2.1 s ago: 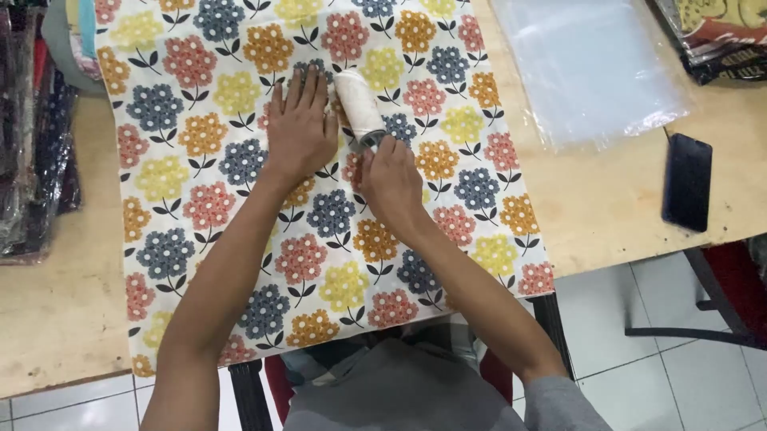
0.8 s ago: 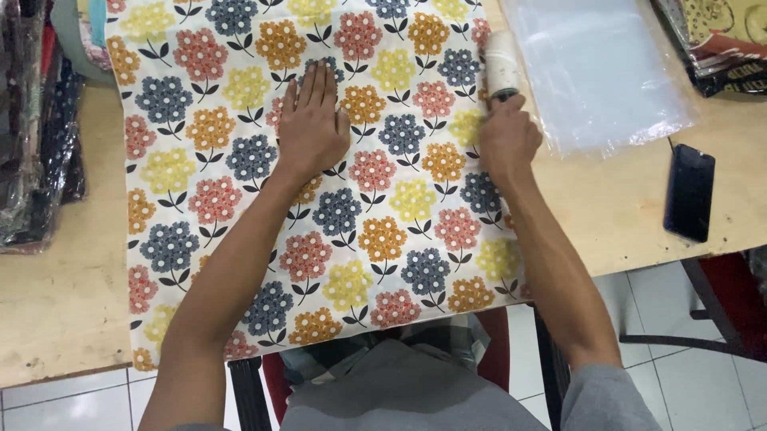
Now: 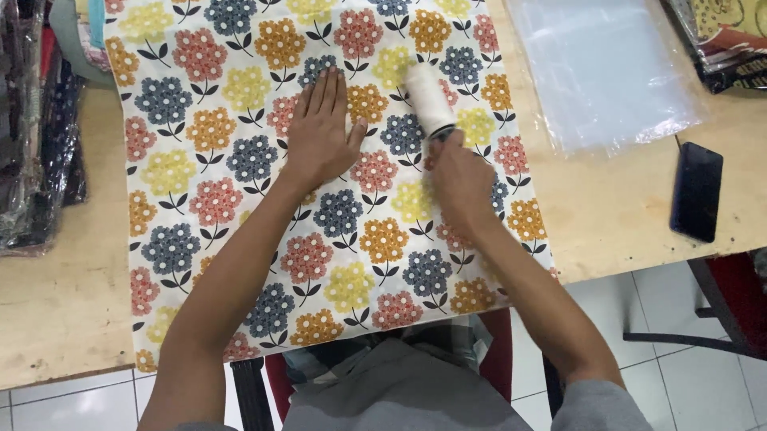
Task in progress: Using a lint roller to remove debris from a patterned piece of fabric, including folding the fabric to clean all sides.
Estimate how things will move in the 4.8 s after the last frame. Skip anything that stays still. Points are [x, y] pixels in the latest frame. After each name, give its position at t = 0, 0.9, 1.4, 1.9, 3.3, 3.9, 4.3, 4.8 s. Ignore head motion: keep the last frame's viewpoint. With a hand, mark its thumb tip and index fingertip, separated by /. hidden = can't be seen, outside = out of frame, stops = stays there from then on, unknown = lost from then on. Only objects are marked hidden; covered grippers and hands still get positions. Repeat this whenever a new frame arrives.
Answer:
white lint roller: [430, 102] [395, 122] [431, 116] [486, 106] [387, 168] [522, 138] [424, 167] [425, 170]
left hand: [367, 118]/[340, 74] [358, 127]/[337, 83] [355, 147]/[342, 104] [355, 147]/[340, 103] [379, 214]/[350, 132] [381, 214]/[350, 132] [384, 219]/[352, 131] [383, 222]/[352, 137]
right hand: [434, 142]/[446, 149] [403, 166]/[418, 172] [431, 175]/[450, 174] [471, 152]/[487, 165] [392, 211]/[410, 224] [517, 176]/[531, 190] [427, 211]/[435, 228] [434, 211]/[445, 231]

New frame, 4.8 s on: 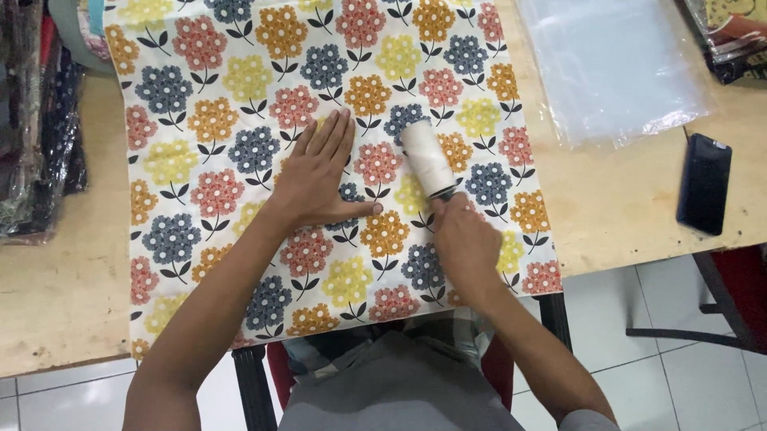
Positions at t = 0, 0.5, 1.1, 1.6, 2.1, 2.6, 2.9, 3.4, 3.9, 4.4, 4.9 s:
white lint roller: [429, 160] [535, 141] [387, 192] [520, 153] [456, 167] [432, 179] [522, 155] [422, 202] [459, 184] [538, 173] [408, 223]
left hand: [385, 213]/[355, 127] [385, 212]/[355, 128] [384, 232]/[360, 133] [385, 234]/[359, 134] [366, 162]/[361, 120] [365, 175]/[362, 133] [365, 175]/[361, 132] [389, 229]/[375, 144] [388, 249]/[375, 158] [390, 250]/[375, 158] [383, 276]/[377, 166]
right hand: [438, 202]/[448, 223] [530, 177]/[540, 194] [399, 233]/[415, 250] [516, 190]/[529, 208] [455, 213]/[461, 230] [442, 219]/[454, 241] [520, 197]/[533, 214] [428, 247]/[441, 262] [457, 224]/[475, 241] [534, 216]/[538, 232] [418, 264]/[437, 277]

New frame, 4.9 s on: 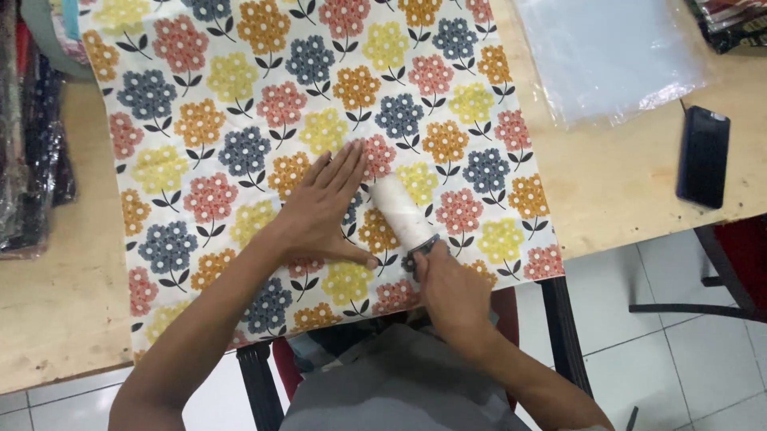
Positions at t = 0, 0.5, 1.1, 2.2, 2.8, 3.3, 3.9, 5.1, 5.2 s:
white lint roller: [404, 215] [532, 167] [410, 239] [479, 229] [527, 230] [533, 219] [308, 243] [275, 247] [245, 252]
left hand: [381, 271]/[369, 159] [381, 272]/[366, 160] [370, 244]/[357, 185] [377, 269]/[356, 211] [386, 279]/[366, 219] [382, 277]/[366, 220] [329, 287]/[323, 274] [286, 300]/[275, 316] [259, 306]/[252, 320]
right hand: [416, 257]/[437, 268] [530, 205]/[545, 223] [428, 285]/[437, 296] [484, 279]/[490, 287] [535, 272]/[534, 287] [533, 269]/[530, 276] [358, 332]/[349, 313] [426, 209]/[425, 168] [426, 208]/[424, 168]

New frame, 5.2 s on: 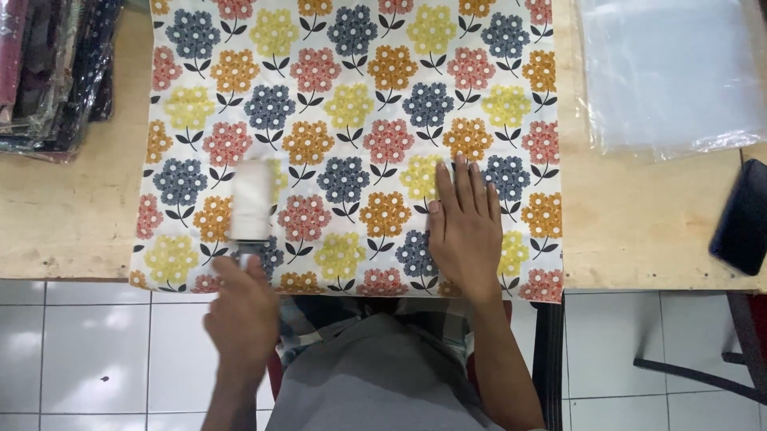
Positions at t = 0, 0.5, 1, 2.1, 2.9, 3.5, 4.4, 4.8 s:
white lint roller: [251, 206] [106, 229] [316, 200] [174, 164] [217, 127] [164, 115] [140, 61] [267, 54]
left hand: [251, 260]/[243, 272] [123, 279]/[106, 291] [307, 251]/[293, 258] [186, 229]/[162, 228] [218, 183]/[197, 187] [167, 163]/[154, 169] [148, 109]/[113, 101] [261, 112]/[240, 108]
right hand: [434, 204]/[442, 163] [435, 204]/[443, 164] [458, 150]/[472, 116] [453, 157]/[470, 121] [455, 155]/[470, 120] [473, 119]/[497, 90] [475, 57]/[505, 23] [475, 59]/[503, 25]

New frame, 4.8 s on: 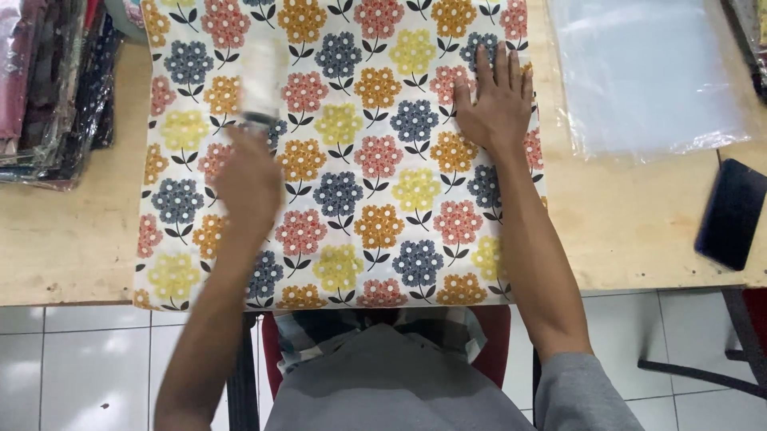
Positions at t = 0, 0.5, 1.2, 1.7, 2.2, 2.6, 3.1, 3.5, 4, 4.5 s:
white lint roller: [261, 81] [240, 86] [242, 65] [265, 55] [155, 55] [212, 75] [239, 101] [143, 104] [343, 88] [198, 81]
left hand: [256, 136]/[237, 133] [239, 134]/[219, 136] [246, 126]/[216, 113] [261, 103]/[243, 101] [162, 102]/[128, 96] [210, 124]/[185, 119] [235, 146]/[218, 150] [150, 151]/[114, 150] [333, 132]/[319, 136] [199, 125]/[177, 128]
right hand: [458, 78]/[483, 45] [459, 77]/[482, 44] [460, 77]/[483, 44] [461, 76]/[484, 42] [461, 75]/[485, 43] [455, 66]/[484, 34] [445, 81]/[468, 45] stops

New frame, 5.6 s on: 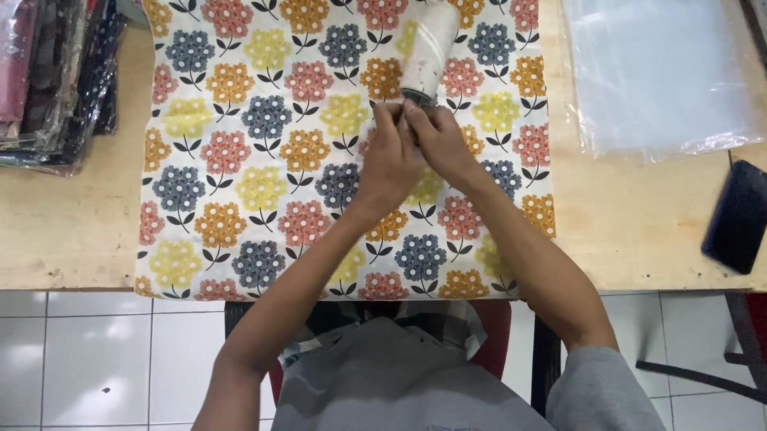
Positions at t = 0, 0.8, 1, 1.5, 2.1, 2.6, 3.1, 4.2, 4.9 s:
white lint roller: [429, 54] [447, 34] [439, 33] [429, 33] [468, 17] [489, 19] [495, 20] [499, 28] [497, 30]
left hand: [410, 119]/[414, 118] [175, 113]/[145, 114] [167, 120]/[98, 94] [220, 79]/[188, 45] [247, 69]/[221, 36] [235, 65]/[194, 29] [259, 120]/[224, 85] [168, 235]/[156, 210] [151, 289]/[166, 304]
right hand: [390, 98]/[401, 142] [427, 82]/[416, 100] [425, 81]/[416, 100] [434, 80]/[420, 99] [469, 59]/[469, 64] [494, 55]/[491, 63] [497, 56]/[488, 71] [500, 59]/[495, 75] [500, 57]/[495, 68]

